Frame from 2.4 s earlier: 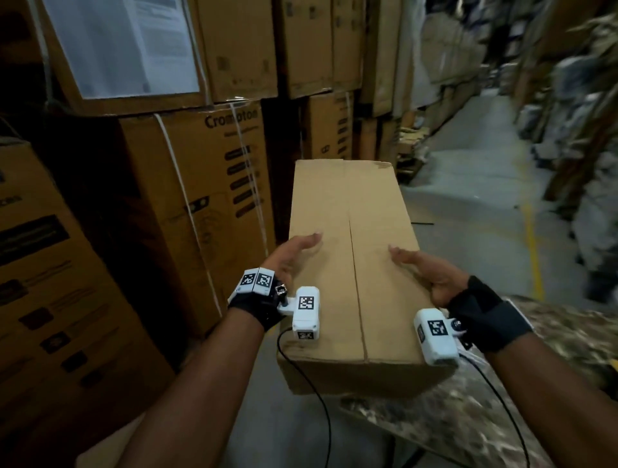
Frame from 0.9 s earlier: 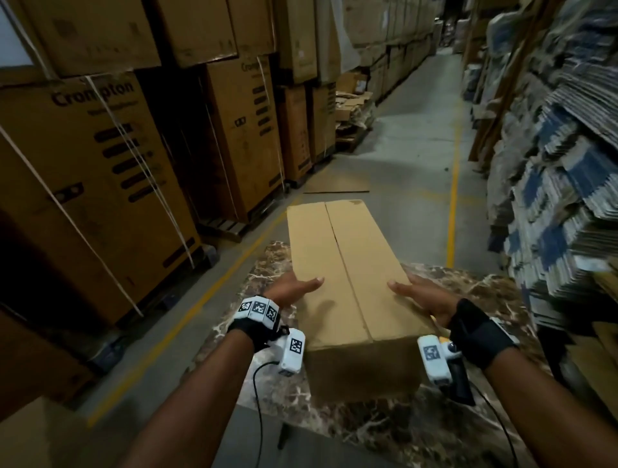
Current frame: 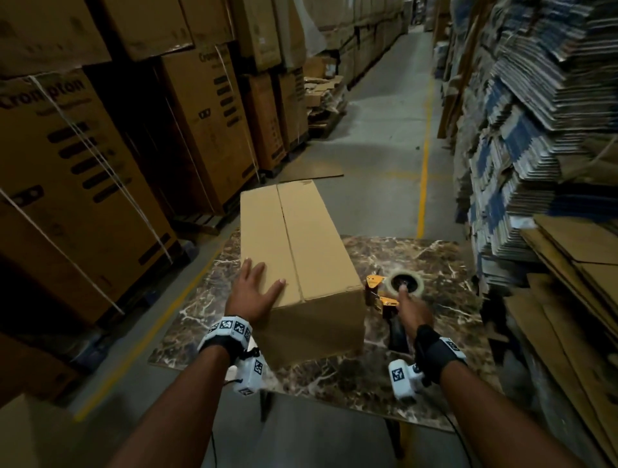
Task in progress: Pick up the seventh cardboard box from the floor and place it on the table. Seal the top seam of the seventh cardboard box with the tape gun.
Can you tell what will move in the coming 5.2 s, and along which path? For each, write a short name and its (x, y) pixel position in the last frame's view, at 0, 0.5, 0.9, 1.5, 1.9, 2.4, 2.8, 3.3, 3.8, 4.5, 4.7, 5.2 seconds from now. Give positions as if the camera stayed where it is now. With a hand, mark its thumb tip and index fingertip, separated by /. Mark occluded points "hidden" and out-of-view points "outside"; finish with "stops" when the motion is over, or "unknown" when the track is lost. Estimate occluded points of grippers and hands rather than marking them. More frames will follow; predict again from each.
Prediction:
long brown cardboard box: (297, 268) (290, 268) (326, 265) (333, 267) (336, 277) (348, 275) stops
orange and black tape gun: (394, 299) (391, 295) (426, 283) (466, 219) (429, 207) (349, 188) (319, 174) (313, 156) (306, 171) (303, 204) (301, 207) (298, 209)
left hand: (283, 279)/(263, 263) (282, 280)/(262, 264) (324, 277)/(306, 270) (302, 282)/(296, 255) (343, 304)/(317, 279) (291, 208)/(301, 220) (283, 181)/(298, 189) (270, 177)/(281, 178) (276, 187)/(279, 183) (267, 202)/(265, 195) (267, 204)/(265, 195) (274, 212)/(269, 208)
right hand: (402, 282)/(390, 307) (389, 294)/(383, 310) (430, 277)/(410, 293) (467, 235)/(436, 252) (437, 218)/(414, 246) (360, 183)/(352, 221) (330, 172)/(323, 206) (324, 156)/(314, 187) (316, 167)/(312, 199) (312, 198)/(318, 229) (312, 203)/(316, 232) (308, 204)/(318, 232)

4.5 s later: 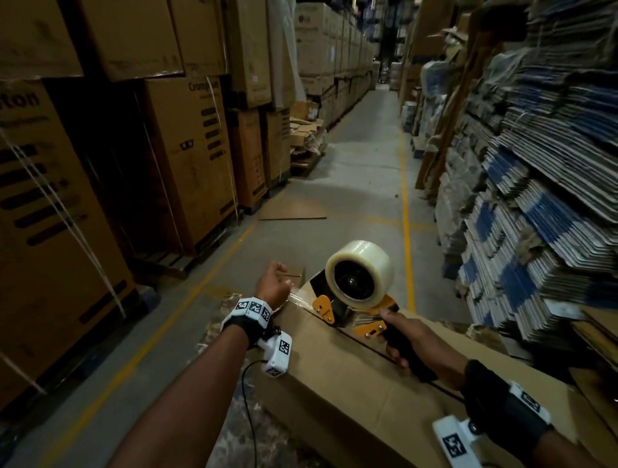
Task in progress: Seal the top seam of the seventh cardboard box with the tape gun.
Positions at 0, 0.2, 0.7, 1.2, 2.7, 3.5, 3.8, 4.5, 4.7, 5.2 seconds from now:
long brown cardboard box: (391, 378) (391, 378) (391, 378) (391, 378) (384, 401) (384, 397) (383, 397) (331, 366) (329, 366) (334, 370)
orange and black tape gun: (357, 304) (353, 308) (350, 312) (346, 315) (463, 380) (513, 404) (536, 416) (442, 377) (454, 384) (530, 426)
left hand: (288, 282)/(286, 272) (288, 284)/(285, 272) (294, 294)/(288, 289) (305, 295)/(297, 306) (350, 337)/(341, 312) (380, 362)/(374, 331) (385, 364)/(374, 333) (365, 359)/(356, 325) (358, 356)/(353, 327) (425, 408)/(396, 349)
right hand: (381, 305)/(379, 343) (379, 310)/(378, 348) (377, 314)/(381, 349) (376, 317)/(377, 352) (490, 376)/(499, 416) (543, 407)/(559, 447) (566, 424)/outside (454, 377)/(466, 415) (469, 384)/(485, 424) (555, 426)/(551, 467)

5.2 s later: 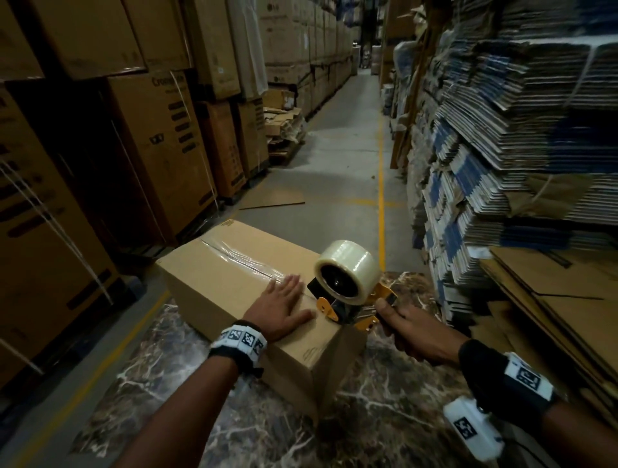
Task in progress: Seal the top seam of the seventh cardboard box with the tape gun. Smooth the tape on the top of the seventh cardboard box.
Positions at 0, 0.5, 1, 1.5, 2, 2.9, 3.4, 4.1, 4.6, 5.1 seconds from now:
long brown cardboard box: (266, 304) (268, 304) (280, 289) (294, 273) (294, 273) (278, 303) (272, 308) (280, 310) (277, 304) (264, 302)
orange and black tape gun: (350, 292) (353, 294) (394, 317) (381, 324) (418, 330) (420, 342) stops
left hand: (313, 310)/(305, 277) (334, 339)/(328, 284) (335, 321)/(320, 276) (339, 306)/(322, 266) (337, 308)/(322, 266) (286, 356)/(296, 306) (255, 347)/(265, 322) (249, 331)/(254, 317) (276, 342)/(256, 324) (226, 345)/(230, 316)
right hand: (378, 297)/(389, 333) (384, 301)/(392, 333) (431, 326)/(431, 346) (402, 324)/(387, 363) (432, 338)/(406, 357) (341, 293)/(337, 289) (309, 323)/(306, 310) (281, 338)/(305, 315) (293, 359)/(302, 316) (299, 333)/(306, 317)

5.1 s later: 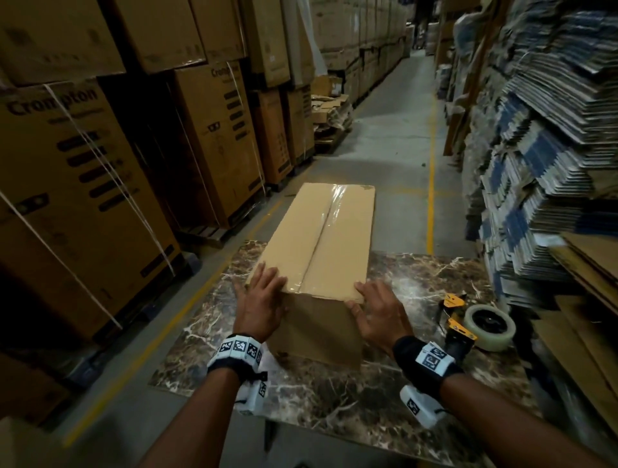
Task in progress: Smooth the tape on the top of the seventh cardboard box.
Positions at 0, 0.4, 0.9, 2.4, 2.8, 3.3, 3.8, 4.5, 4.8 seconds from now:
long brown cardboard box: (319, 265) (301, 260) (312, 274) (302, 272) stops
left hand: (279, 307)/(284, 280) (306, 311)/(285, 284) (220, 305)/(216, 290) (321, 259)/(318, 243) (272, 258)/(258, 248) (285, 258)/(269, 244) (316, 261)/(296, 243) (370, 281)/(347, 249) (372, 277)/(346, 249)
right hand: (350, 298)/(356, 285) (335, 295)/(315, 267) (268, 298)/(259, 282) (360, 240)/(364, 227) (361, 240)/(364, 227) (344, 248)/(345, 235) (408, 237)/(403, 254) (473, 330)/(487, 353) (462, 323)/(440, 336)

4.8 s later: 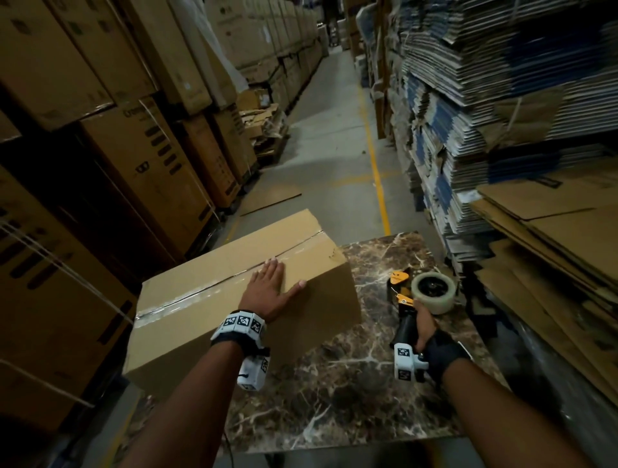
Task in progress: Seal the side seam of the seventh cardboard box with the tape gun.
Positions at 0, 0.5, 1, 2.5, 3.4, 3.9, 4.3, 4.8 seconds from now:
orange and black tape gun: (415, 297) (414, 255) (323, 188) (309, 190) (302, 194) (294, 194) (303, 207) (321, 222)
left hand: (303, 282)/(280, 261) (282, 230)/(280, 250) (291, 183)/(306, 201) (303, 198)/(302, 188) (309, 216)/(309, 209) (299, 210)/(301, 217) (307, 214)/(297, 221) (322, 221)/(314, 224)
right hand: (409, 296)/(396, 314) (427, 266)/(401, 282) (350, 198)/(329, 226) (337, 203)/(324, 229) (326, 203)/(323, 233) (317, 205)/(324, 233) (322, 220)/(337, 248) (348, 242)/(359, 271)

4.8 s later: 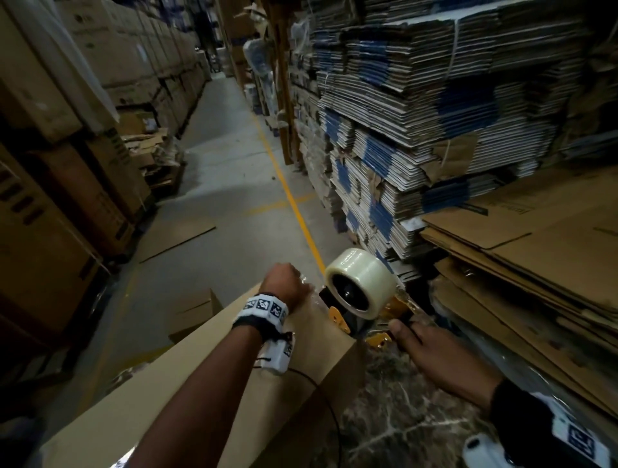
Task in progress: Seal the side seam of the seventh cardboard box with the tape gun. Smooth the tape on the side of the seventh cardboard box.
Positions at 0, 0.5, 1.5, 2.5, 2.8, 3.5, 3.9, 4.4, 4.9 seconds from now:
long brown cardboard box: (222, 396) (222, 396) (222, 396) (222, 396) (212, 407) (199, 401) stops
orange and black tape gun: (361, 304) (372, 307) (405, 345) (421, 336) (418, 343) stops
left hand: (309, 280)/(295, 284) (322, 301)/(299, 271) (338, 332)/(328, 306) (341, 342)/(312, 294) (321, 393)/(309, 328) (328, 390)/(304, 339) (317, 406)/(299, 338) (314, 411)/(301, 346) (313, 409)/(301, 345)
right hand: (395, 322)/(402, 351) (404, 328)/(410, 360) (431, 369)/(432, 403) (436, 337)/(417, 368) (427, 345)/(405, 367) (351, 354)/(338, 337) (337, 367)/(323, 336) (332, 335)/(320, 309) (307, 298)/(297, 282)

